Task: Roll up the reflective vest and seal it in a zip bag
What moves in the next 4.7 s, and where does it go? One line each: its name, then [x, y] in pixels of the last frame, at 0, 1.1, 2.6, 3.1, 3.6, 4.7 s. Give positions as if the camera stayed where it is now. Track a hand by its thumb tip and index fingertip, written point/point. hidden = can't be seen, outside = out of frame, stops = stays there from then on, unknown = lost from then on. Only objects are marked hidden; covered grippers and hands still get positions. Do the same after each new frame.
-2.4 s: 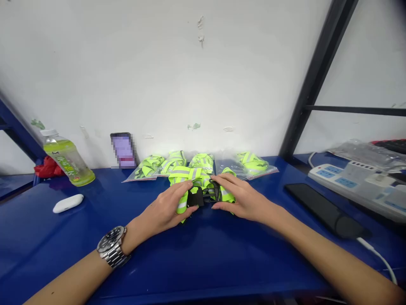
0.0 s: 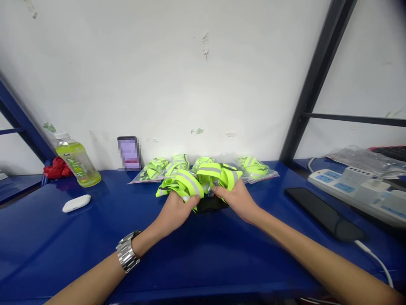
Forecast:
neon yellow reflective vest: [200, 182] [192, 197] [190, 198] [193, 197] [194, 191] [189, 196]
left hand: [200, 195]/[202, 185] [218, 238]/[218, 215] [198, 218]/[205, 218] [198, 219]/[207, 220] [201, 215]/[206, 217] [191, 215]/[199, 222]
right hand: [213, 188]/[214, 184] [211, 231]/[208, 221] [213, 220]/[204, 214] [224, 214]/[212, 202] [210, 208]/[210, 214] [203, 216]/[215, 222]

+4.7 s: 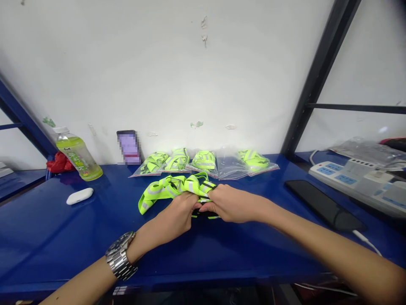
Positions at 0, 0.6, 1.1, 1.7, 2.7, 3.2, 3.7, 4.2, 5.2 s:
neon yellow reflective vest: [188, 188] [188, 191] [194, 210] [202, 198] [199, 188] [202, 184] [204, 182] [200, 182] [204, 188]
left hand: [190, 206]/[197, 212] [198, 214]/[198, 198] [161, 171]/[169, 171] [192, 163]/[212, 154] [199, 218]/[200, 212] [202, 187]/[198, 194] [204, 206]/[202, 191] [198, 206]/[198, 196] [196, 183]/[196, 189]
right hand: [201, 207]/[214, 212] [197, 200]/[220, 199] [202, 217]/[228, 212] [201, 212]/[232, 218] [207, 217]/[204, 206] [208, 187]/[213, 196] [209, 185]/[216, 191] [207, 208]/[207, 195] [205, 203]/[207, 183]

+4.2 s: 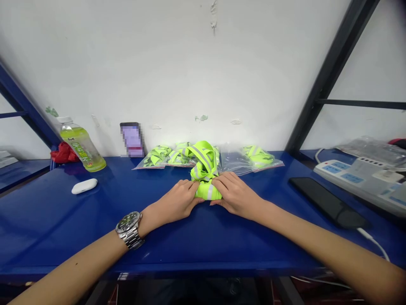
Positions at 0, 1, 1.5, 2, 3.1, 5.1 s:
neon yellow reflective vest: [205, 176] [208, 182] [211, 182] [218, 194] [217, 186] [232, 177]
left hand: [203, 199]/[202, 190] [200, 177]/[199, 183] [203, 191]/[211, 179] [214, 183]/[210, 187] [217, 205]/[220, 174] unknown
right hand: [211, 202]/[211, 189] [209, 197]/[211, 177] [212, 197]/[213, 183] unknown

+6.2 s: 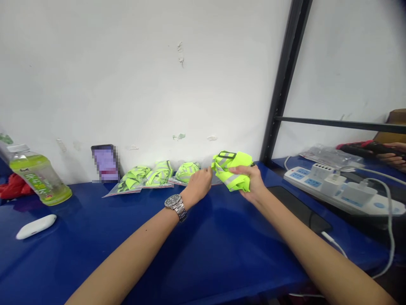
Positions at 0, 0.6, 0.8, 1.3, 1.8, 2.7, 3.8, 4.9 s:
neon yellow reflective vest: [232, 169] [223, 178] [222, 179] [219, 183] [207, 193] [204, 207] [194, 204] [200, 198]
clear plastic zip bag: [213, 174] [199, 180] [190, 181] [165, 185] [153, 188] [150, 197] [159, 190] [143, 187]
left hand: [209, 175]/[210, 175] [200, 159]/[200, 166] [204, 168]/[203, 172] [205, 195]/[206, 195] [186, 199]/[192, 178] [189, 232]/[192, 190] [183, 199]/[181, 200] [177, 215]/[193, 193]
right hand: [231, 170]/[234, 160] [218, 180]/[223, 169] [215, 182]/[218, 171] [214, 181]/[217, 172] [208, 190]/[203, 182] [203, 211]/[201, 195] [197, 214]/[185, 193] [196, 199]/[196, 194]

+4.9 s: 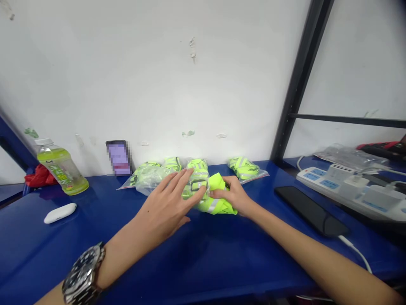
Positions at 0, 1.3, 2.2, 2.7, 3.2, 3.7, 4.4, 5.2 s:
neon yellow reflective vest: [212, 194] [210, 189] [209, 183] [207, 185] [203, 194] [200, 195] [190, 197] [176, 199]
clear plastic zip bag: [159, 180] [169, 174] [178, 169] [175, 178] [159, 185] [160, 198] [167, 201] [172, 203]
left hand: [189, 210]/[205, 189] [206, 207]/[200, 177] [200, 195]/[201, 199] [202, 204]/[206, 211] [193, 198]/[196, 174] [198, 200]/[200, 182] [200, 200]/[232, 202] [205, 209]/[229, 196]
right hand: [208, 195]/[208, 190] [208, 191]/[209, 181] [215, 179]/[211, 177] [209, 181]/[208, 178] [205, 190]/[203, 178] [198, 194]/[205, 205] [199, 205]/[210, 213] [199, 211]/[201, 212]

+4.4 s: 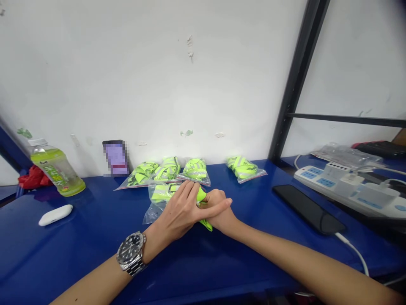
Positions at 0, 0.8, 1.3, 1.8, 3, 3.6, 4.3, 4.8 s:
neon yellow reflective vest: [187, 197] [174, 199] [177, 195] [177, 196] [184, 194] [194, 175] [197, 182] [200, 189]
clear plastic zip bag: [164, 202] [169, 204] [171, 196] [174, 199] [182, 197] [192, 175] [197, 177] [200, 186]
left hand: [197, 200]/[229, 201] [203, 209]/[226, 196] [204, 207]/[208, 183] [208, 213]/[214, 187] [209, 215]/[222, 196] [210, 192]/[196, 167] [180, 161]/[176, 162] [181, 164]/[177, 166]
right hand: [197, 205]/[208, 212] [196, 211]/[199, 211] [201, 208]/[201, 213] [202, 209]/[198, 203] unknown

